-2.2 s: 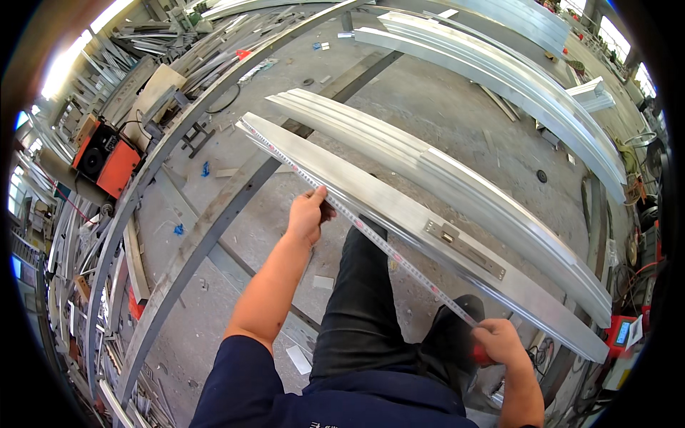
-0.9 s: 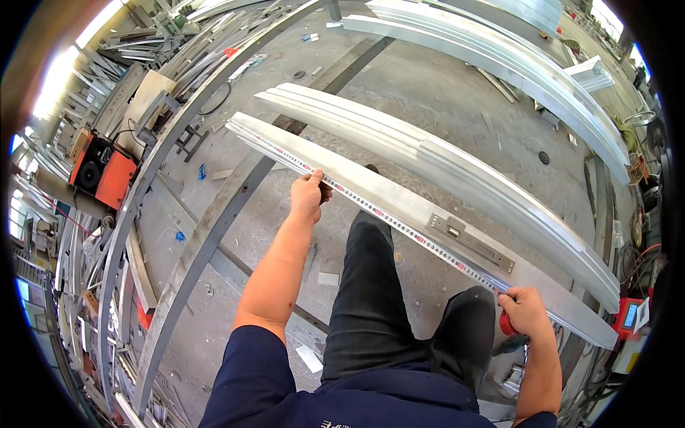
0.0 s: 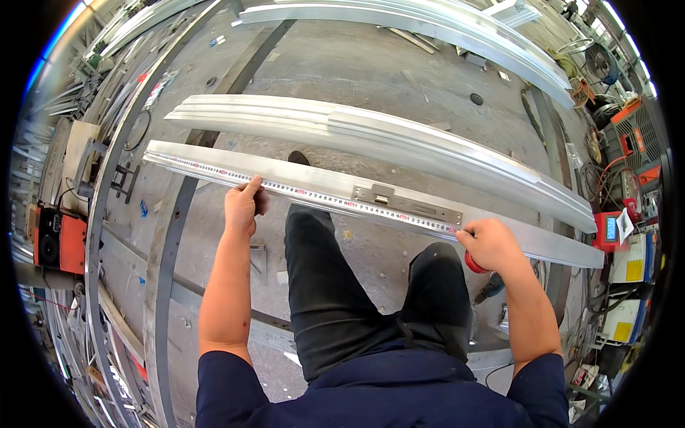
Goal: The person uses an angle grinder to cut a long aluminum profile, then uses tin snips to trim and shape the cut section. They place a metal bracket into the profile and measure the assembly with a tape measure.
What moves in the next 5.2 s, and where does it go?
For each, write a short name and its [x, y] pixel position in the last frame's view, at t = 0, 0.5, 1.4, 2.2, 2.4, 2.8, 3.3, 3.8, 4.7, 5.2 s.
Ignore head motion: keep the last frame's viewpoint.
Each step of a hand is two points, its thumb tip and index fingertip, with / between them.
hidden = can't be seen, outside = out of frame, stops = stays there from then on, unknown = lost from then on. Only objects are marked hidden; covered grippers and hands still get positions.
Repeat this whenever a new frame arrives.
left hand: [256, 174]/[261, 187] [275, 179]/[277, 192] [276, 179]/[276, 191] [275, 179]/[276, 191] [283, 179]/[280, 193] [355, 182]/[350, 170] [359, 186]/[354, 180] stops

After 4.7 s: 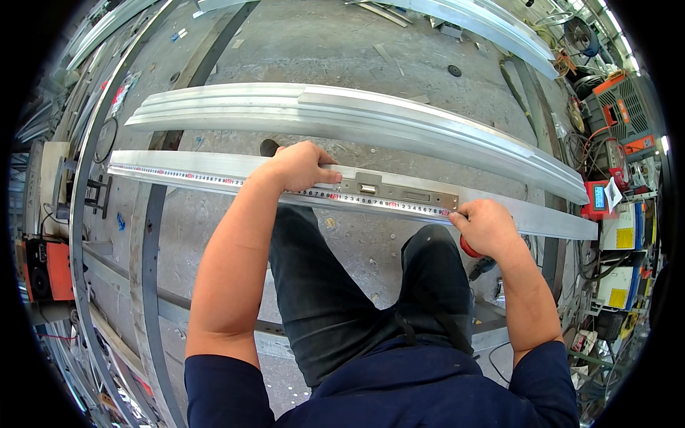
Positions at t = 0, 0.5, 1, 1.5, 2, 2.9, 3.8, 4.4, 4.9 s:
red tape measure: [470, 245] [470, 245] [471, 245] [470, 245] [471, 246] [479, 317] [480, 336] [486, 334] [493, 333]
short thin aluminum strip: [444, 121] [444, 121] [444, 121] [444, 121] [444, 121] [444, 121] [444, 121] [375, 30] [191, 294]
left hand: [337, 180]/[332, 167] [337, 179]/[333, 167] [337, 179]/[333, 167] [338, 180]/[333, 167] [338, 175]/[332, 164] [331, 311]/[301, 306] [393, 128]/[386, 100] [268, 77]/[243, 62] [216, 306]/[210, 306]
right hand: [453, 217]/[463, 226] [453, 217]/[463, 225] [452, 217]/[462, 225] [452, 216]/[463, 226] [452, 221]/[463, 228] [451, 305]/[446, 299] [481, 319]/[484, 320] [494, 323]/[499, 320] [503, 307]/[506, 308]

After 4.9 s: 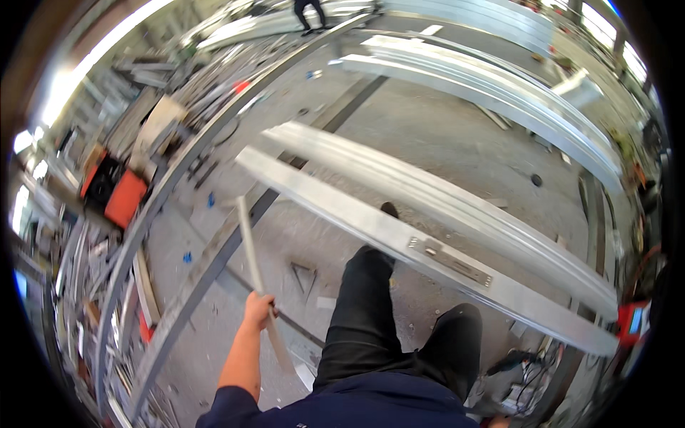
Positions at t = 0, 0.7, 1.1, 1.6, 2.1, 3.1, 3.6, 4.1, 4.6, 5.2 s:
long aluminum profile with lock plate: [405, 240] [405, 240] [405, 240] [405, 240] [426, 252] [424, 230] stops
long grooved aluminum profile: [430, 198] [430, 198] [430, 198] [430, 198] [430, 198] [444, 216] [455, 213] [441, 248] [412, 284] [408, 292]
short thin aluminum strip: [257, 280] [292, 307] hidden hidden hidden hidden hidden hidden hidden hidden
left hand: [272, 298]/[267, 296] [299, 311]/[298, 315] [283, 297]/[267, 292] [309, 210]/[318, 230] [338, 196]/[350, 200] [390, 194]/[406, 162] [397, 174]/[407, 160] [329, 191]/[347, 163] [336, 264]/[352, 244] [341, 266]/[362, 237]
right hand: [506, 406]/[508, 409] [508, 412]/[503, 421] [510, 410]/[515, 419] [548, 333]/[530, 342] [556, 307]/[542, 309] [533, 261]/[535, 226] [538, 251]/[542, 227] [564, 313]/[578, 282] [512, 359]/[521, 334] [503, 347]/[518, 320]

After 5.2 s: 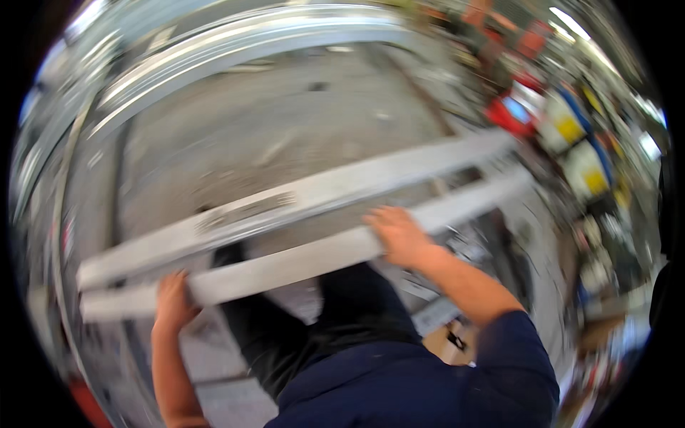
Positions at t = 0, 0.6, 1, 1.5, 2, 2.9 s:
red tape measure: [462, 295] [462, 293] [437, 280] [318, 322] [374, 320] [284, 295]
long grooved aluminum profile: [280, 267] [301, 256] [259, 270] stops
left hand: [198, 309]/[187, 274] [259, 303]/[234, 262] [299, 325]/[290, 308] [314, 329]/[305, 331] [109, 343]/[112, 337] [202, 319]/[206, 316]
right hand: [384, 247]/[370, 216] [450, 306]/[465, 292] [447, 283]/[432, 270] [324, 337]/[307, 310] [406, 274]/[410, 273] [269, 280]/[278, 276]

